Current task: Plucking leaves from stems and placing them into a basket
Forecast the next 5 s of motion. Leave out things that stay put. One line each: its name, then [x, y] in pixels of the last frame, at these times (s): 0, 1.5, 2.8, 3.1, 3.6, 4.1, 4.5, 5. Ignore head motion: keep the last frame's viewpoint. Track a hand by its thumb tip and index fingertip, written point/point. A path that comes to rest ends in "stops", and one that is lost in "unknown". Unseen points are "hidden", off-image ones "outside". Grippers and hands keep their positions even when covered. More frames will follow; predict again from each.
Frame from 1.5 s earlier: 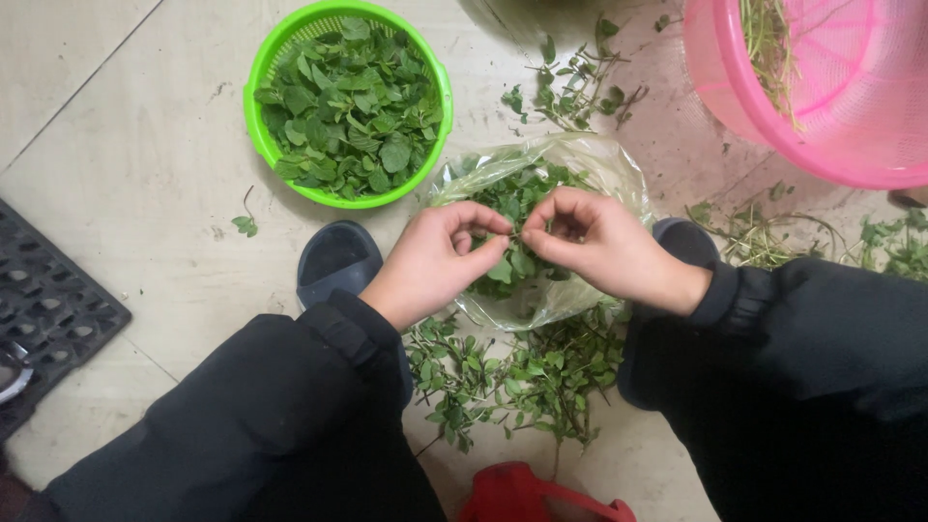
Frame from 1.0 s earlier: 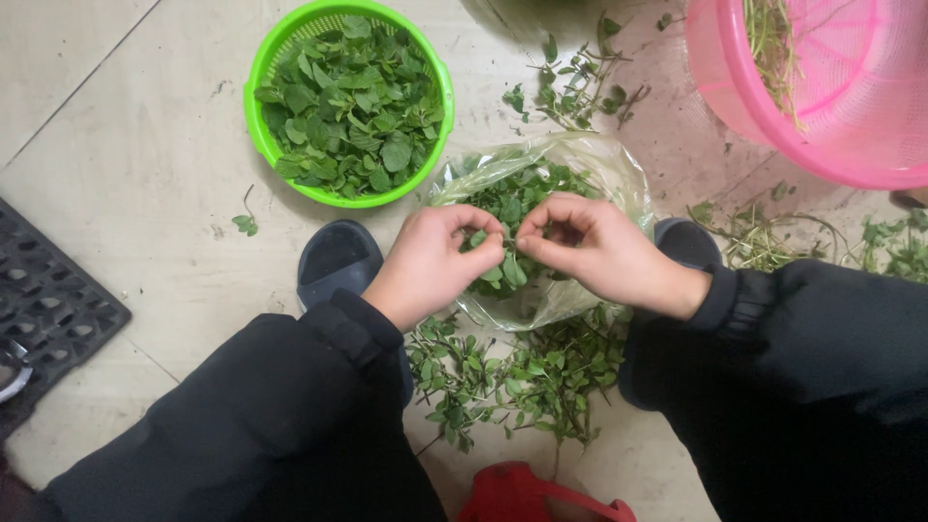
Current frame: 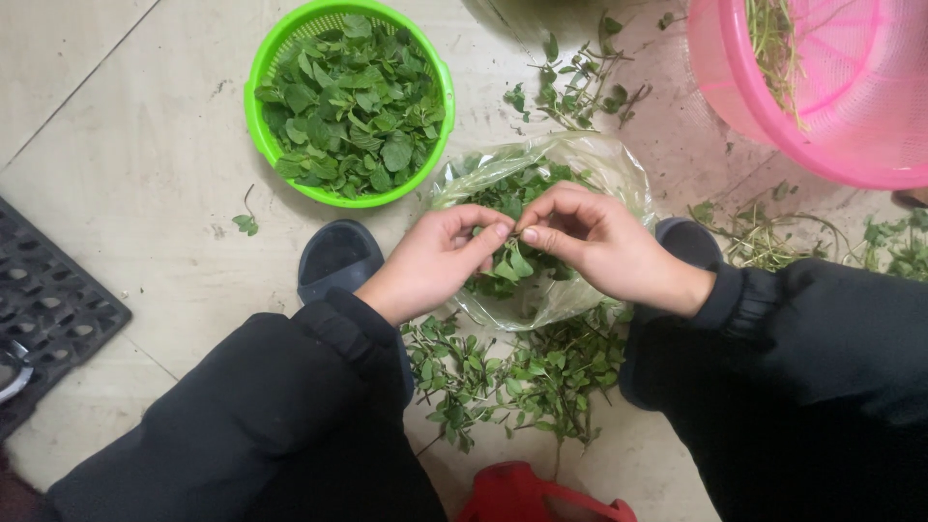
leafy green sprig: [513, 254] [515, 248] [514, 261] [510, 263] [501, 277] [511, 226] [515, 222] [513, 212]
left hand: [498, 232]/[510, 228] [349, 100]/[363, 70] [511, 235]/[522, 240] [513, 236]/[521, 245] [502, 212]/[507, 224] [321, 119]/[325, 79] [517, 210]/[519, 165] [510, 218]/[517, 204]
right hand: [523, 241]/[520, 234] [537, 231]/[530, 227] [531, 220]/[524, 210] [523, 224]/[520, 214] [523, 245]/[515, 239] [549, 206]/[542, 193] [545, 195]/[544, 186] [543, 198]/[543, 192]

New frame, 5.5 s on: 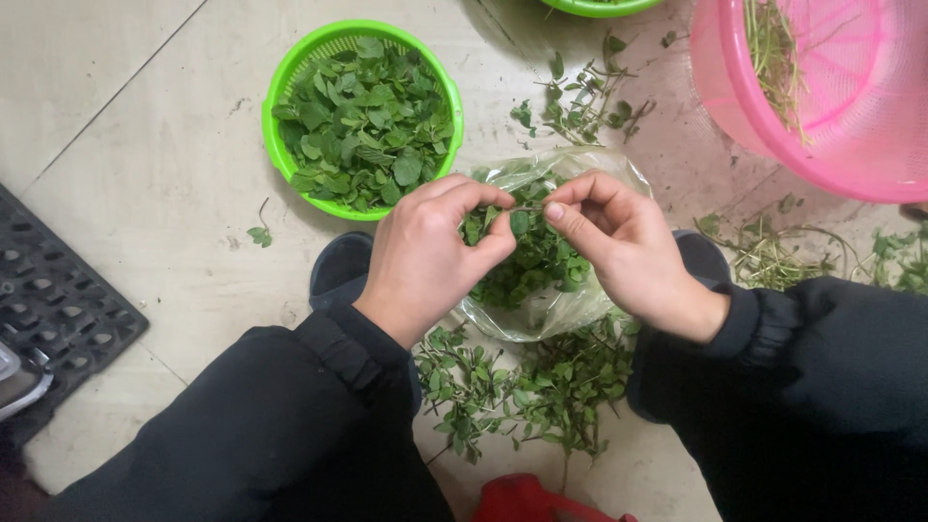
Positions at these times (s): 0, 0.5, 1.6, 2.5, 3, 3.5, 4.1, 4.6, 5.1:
leafy green sprig: [516, 216] [519, 218] [641, 95] hidden hidden hidden hidden hidden hidden
leafy sprig with pale stem: hidden hidden hidden hidden [520, 213] [512, 205] [518, 214] [520, 212] [518, 232]
left hand: [500, 219]/[506, 209] [507, 217]/[508, 204] [348, 135]/[341, 81] [517, 297]/[524, 292] [503, 212]/[498, 198] [469, 194]/[464, 182] [484, 219]/[491, 199] [488, 223]/[486, 219] [468, 193]/[475, 185]
right hand: [542, 206]/[542, 202] [542, 224]/[539, 220] [660, 73]/[651, 81] [621, 119]/[625, 93] [556, 233]/[532, 197] [547, 216]/[533, 199] [543, 221]/[538, 216] [548, 205]/[544, 213] [540, 231]/[533, 243]

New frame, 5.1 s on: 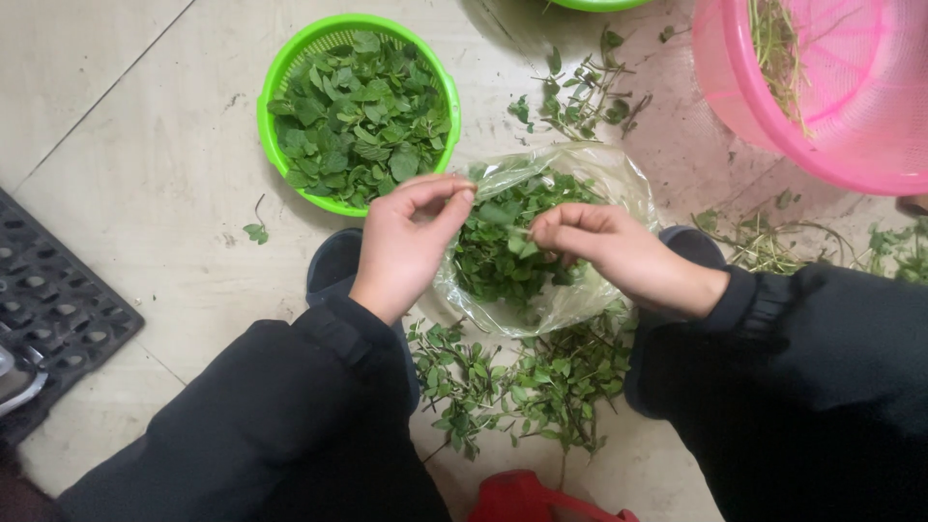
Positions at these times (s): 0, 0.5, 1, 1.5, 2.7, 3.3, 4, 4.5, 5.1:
leafy sprig with pale stem: [518, 233] [524, 225] [528, 207] [518, 227] [536, 224] [524, 229] [528, 232] [560, 180] [600, 141]
left hand: [467, 195]/[474, 188] [509, 230]/[510, 222] [471, 215]/[479, 211] [504, 216]/[494, 195] [389, 136]/[394, 108] [512, 245]/[518, 226] [493, 231]/[521, 224] [503, 227]/[506, 232] [402, 153]/[414, 136]
right hand: [539, 233]/[533, 244] [538, 226]/[531, 235] [541, 224]/[536, 223] [535, 246]/[535, 241] [551, 229]/[538, 229] [530, 231]/[526, 229] [534, 227]/[532, 230] [558, 177]/[558, 181] [613, 150]/[606, 133]

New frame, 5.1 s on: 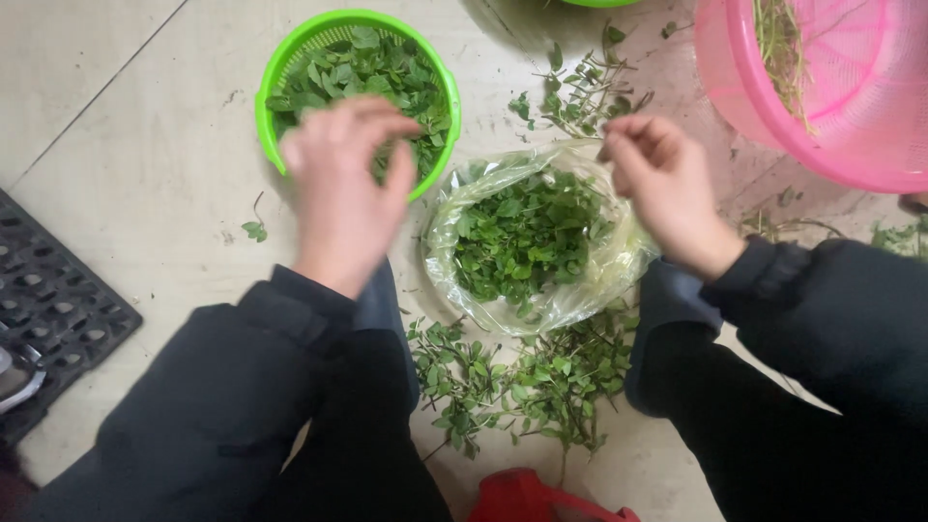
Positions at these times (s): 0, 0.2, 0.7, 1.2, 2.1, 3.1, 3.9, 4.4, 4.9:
broad-leaved green sprig: hidden hidden hidden hidden [511, 205] [514, 212] [516, 209] [527, 204] [521, 222]
left hand: [402, 151]/[414, 134] [475, 243]/[474, 221] [462, 218]/[459, 221] [469, 192]/[478, 178] [484, 214]/[486, 213] [500, 244]/[496, 210] [488, 245]/[487, 214] [508, 226]/[531, 208] [517, 226]/[510, 221]
right hand: [614, 149]/[606, 132] [567, 191]/[561, 179] [556, 218]/[549, 208] [553, 225]/[547, 216] [555, 220]/[544, 209] [544, 222]/[539, 232] [547, 224]/[536, 222] [548, 212]/[548, 220] [528, 246]/[533, 247]

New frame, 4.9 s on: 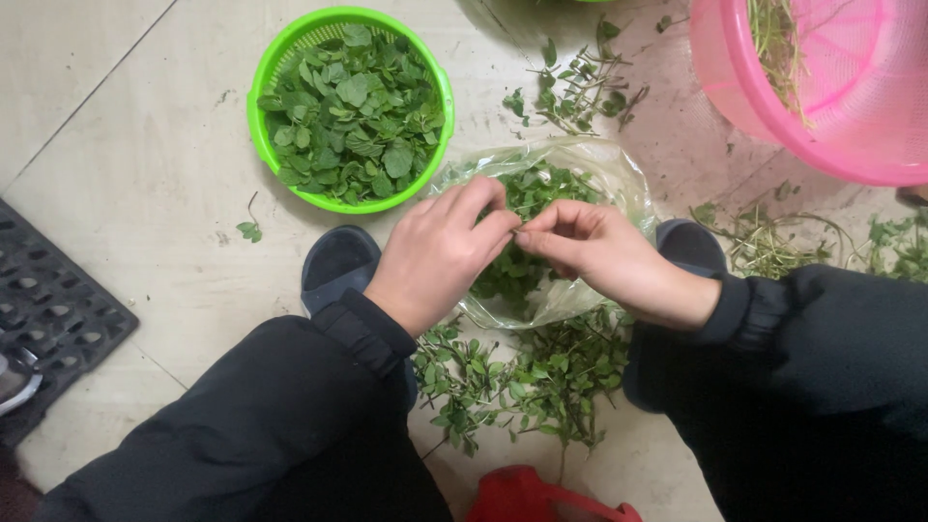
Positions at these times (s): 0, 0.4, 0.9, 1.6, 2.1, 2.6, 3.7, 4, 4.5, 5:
broad-leaved green sprig: [515, 220] [516, 201] [514, 197] [511, 199] [511, 205] [508, 198] [511, 217] [516, 220] [515, 214] [503, 216]
left hand: [511, 224]/[504, 219] [518, 229]/[507, 219] [504, 213]/[519, 192] [512, 220]/[510, 208] [511, 230]/[504, 223] [500, 215]/[503, 217] [503, 209]/[505, 199] [510, 220]/[517, 208] [505, 220]/[504, 211] [467, 188]/[469, 180]
right hand: [522, 244]/[528, 245] [526, 218]/[533, 216] [524, 220]/[529, 213] [526, 215]/[522, 217] [521, 226]/[524, 223] [528, 213]/[517, 225] [532, 217]/[510, 237] [527, 231]/[521, 243] [527, 227]/[523, 233] [520, 246]/[519, 241]

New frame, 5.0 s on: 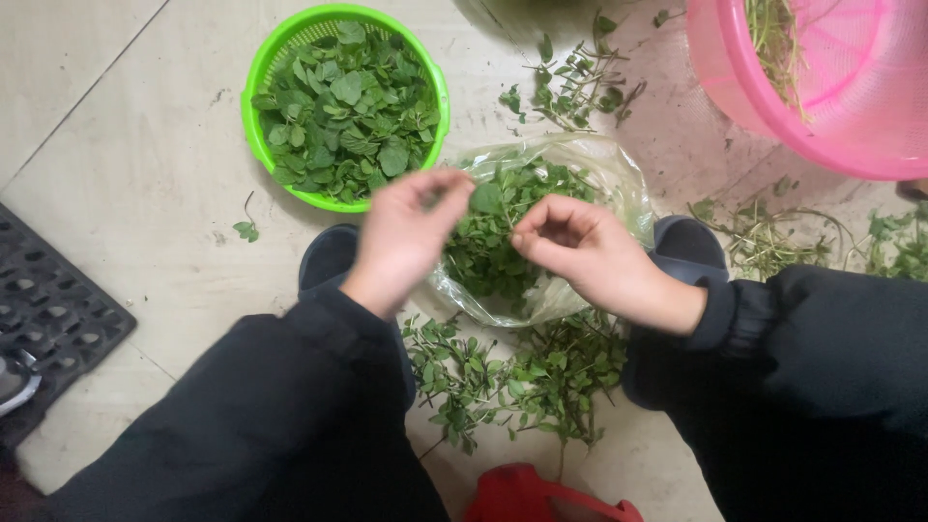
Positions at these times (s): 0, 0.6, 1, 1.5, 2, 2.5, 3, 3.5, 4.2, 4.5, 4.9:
broad-leaved green sprig: [500, 215] [507, 208] [516, 234] [512, 228] [513, 211] [512, 203] [575, 94] hidden hidden hidden hidden
small thin green sprig: hidden hidden hidden hidden hidden hidden hidden [515, 233] [501, 227] [497, 222] [533, 188]
left hand: [464, 186]/[465, 178] [347, 113]/[344, 69] [493, 240]/[555, 201] [476, 229]/[499, 205] [494, 211]/[504, 200] [492, 195]/[498, 185] [457, 186]/[480, 178] [448, 183]/[475, 179] [482, 229]/[493, 220] [485, 232]/[486, 227] [481, 209]/[492, 206]
right hand: [517, 244]/[517, 239] [527, 241]/[522, 242] [531, 249]/[514, 236] [534, 245]/[534, 243] [532, 231]/[528, 225] [534, 224]/[527, 219] [590, 102]/[581, 116] [528, 235]/[533, 229] [522, 230]/[518, 228] [525, 222]/[522, 221] [539, 181]/[535, 178]

